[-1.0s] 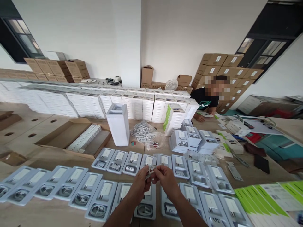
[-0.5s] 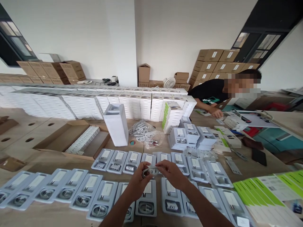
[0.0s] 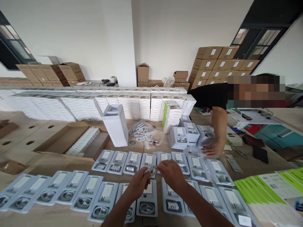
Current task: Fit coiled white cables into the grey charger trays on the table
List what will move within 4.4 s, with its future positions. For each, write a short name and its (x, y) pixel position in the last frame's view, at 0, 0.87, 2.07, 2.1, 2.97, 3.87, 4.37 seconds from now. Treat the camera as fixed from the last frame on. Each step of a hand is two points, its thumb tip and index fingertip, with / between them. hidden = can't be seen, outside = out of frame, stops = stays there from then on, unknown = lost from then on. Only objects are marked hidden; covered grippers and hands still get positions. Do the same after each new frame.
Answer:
coiled white cable: (151, 171) (149, 171) (151, 178) (152, 178) (137, 164) (131, 164) (132, 163)
right hand: (159, 167)/(158, 169) (153, 167)/(153, 170) (158, 178)/(159, 180) (158, 178)/(160, 180) (142, 165)/(143, 165) (135, 166)/(135, 166) (156, 142)/(156, 142)

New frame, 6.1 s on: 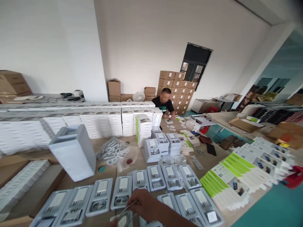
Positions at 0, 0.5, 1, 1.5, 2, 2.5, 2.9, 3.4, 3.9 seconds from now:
coiled white cable: (125, 216) (122, 209) (119, 208) (117, 202) (118, 203) (119, 195) (120, 196) outside (69, 222)
right hand: (129, 210)/(125, 208) (127, 198)/(127, 203) (121, 202)/(121, 210) (129, 193)/(123, 192) (125, 196)/(121, 197) (121, 186)/(121, 191) (124, 192)/(126, 191) (118, 219)/(119, 217) (74, 214)/(72, 217)

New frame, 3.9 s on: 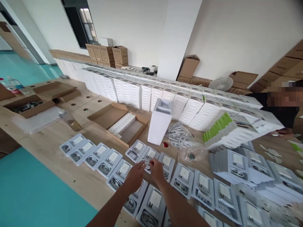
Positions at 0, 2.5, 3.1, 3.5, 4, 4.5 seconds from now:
coiled white cable: hidden (245, 172) (245, 214) (213, 199) (228, 224) outside
left hand: (141, 175)/(147, 165) (254, 179)/(241, 174) (241, 208)/(230, 215) (208, 193)/(199, 196) (219, 205)/(211, 215) (241, 217)/outside
right hand: (151, 163)/(150, 164) outside (260, 220)/(255, 221) (224, 199)/(222, 201) (250, 225)/(241, 217) outside

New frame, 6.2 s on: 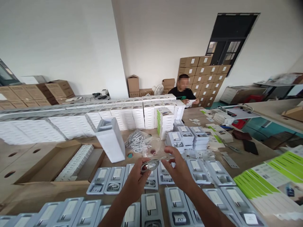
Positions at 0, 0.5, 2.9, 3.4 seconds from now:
coiled white cable: (151, 165) (152, 170) (109, 196) (93, 190)
left hand: (150, 171)/(149, 161) (151, 172)/(155, 173) (91, 198)/(96, 195) (91, 201)/(96, 197)
right hand: (164, 161)/(163, 152) (161, 166)/(159, 167) (124, 198)/(129, 198) (100, 186)/(100, 187)

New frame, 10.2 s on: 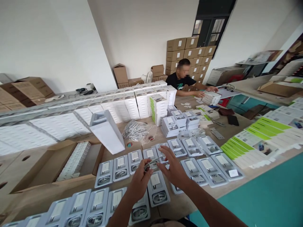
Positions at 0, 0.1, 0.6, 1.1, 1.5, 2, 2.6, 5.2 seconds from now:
coiled white cable: (153, 165) (153, 165) (152, 167) (150, 169) (153, 179) (157, 181) (166, 157) hidden
left hand: (152, 169)/(151, 163) (152, 168)/(152, 163) (150, 170)/(152, 172) (151, 171)/(152, 173) (154, 180)/(153, 183) (157, 182)/(156, 186) (157, 172)/(158, 171) (158, 161)/(159, 170)
right hand: (160, 163)/(159, 152) (159, 162)/(157, 159) (160, 165)/(160, 168) (154, 166)/(154, 170) (157, 177)/(157, 174) (161, 180)/(161, 179) (170, 155)/(169, 156) (167, 159)/(167, 161)

